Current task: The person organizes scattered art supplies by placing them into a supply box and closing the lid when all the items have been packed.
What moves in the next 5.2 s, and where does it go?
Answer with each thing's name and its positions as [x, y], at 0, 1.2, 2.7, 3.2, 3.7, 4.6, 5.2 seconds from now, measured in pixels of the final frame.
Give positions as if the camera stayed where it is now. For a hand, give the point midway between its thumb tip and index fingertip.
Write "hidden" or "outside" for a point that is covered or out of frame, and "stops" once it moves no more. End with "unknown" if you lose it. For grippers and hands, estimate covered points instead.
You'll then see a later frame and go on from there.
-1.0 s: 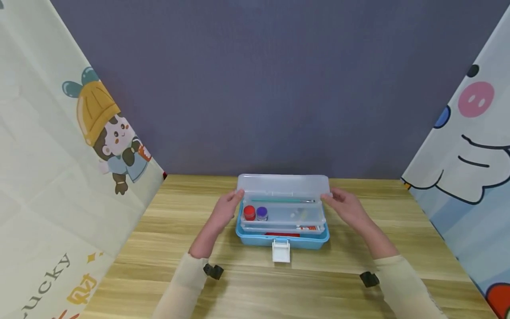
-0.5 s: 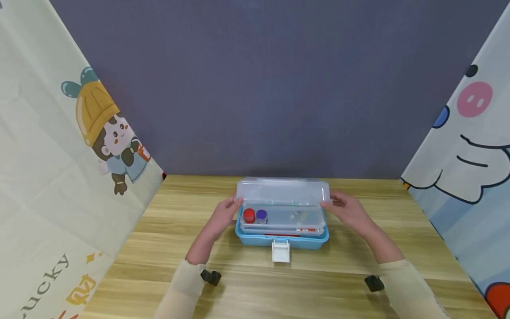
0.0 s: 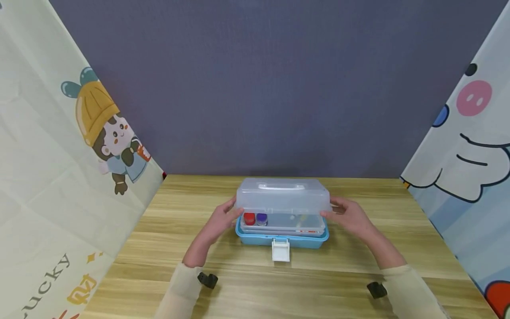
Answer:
left hand: [243, 202] [241, 217] [244, 215] stops
right hand: [328, 206] [325, 223] [318, 220] [317, 219] [316, 218] [287, 247] [283, 253]

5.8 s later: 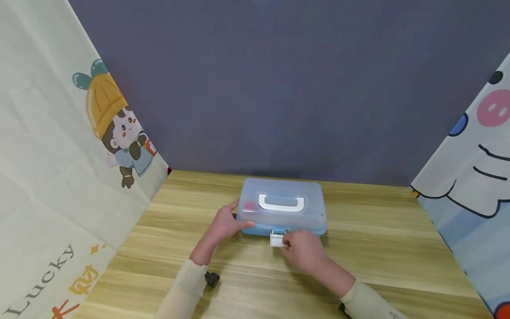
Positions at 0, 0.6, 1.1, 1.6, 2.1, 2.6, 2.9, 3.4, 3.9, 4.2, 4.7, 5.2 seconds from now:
blue supply box with clear lid: [282, 209] [282, 209] [283, 209] [283, 209] [283, 209] [276, 219] [276, 219] [276, 219] [276, 219] [277, 218] [277, 220] [275, 223]
left hand: [249, 212] [249, 212] [250, 212] [249, 212] [249, 212] [243, 219] stops
right hand: [286, 250] [289, 243] [287, 234] [284, 231] [284, 235] [278, 247] [281, 247] [282, 240] [282, 243] [281, 245] [279, 245] [275, 249]

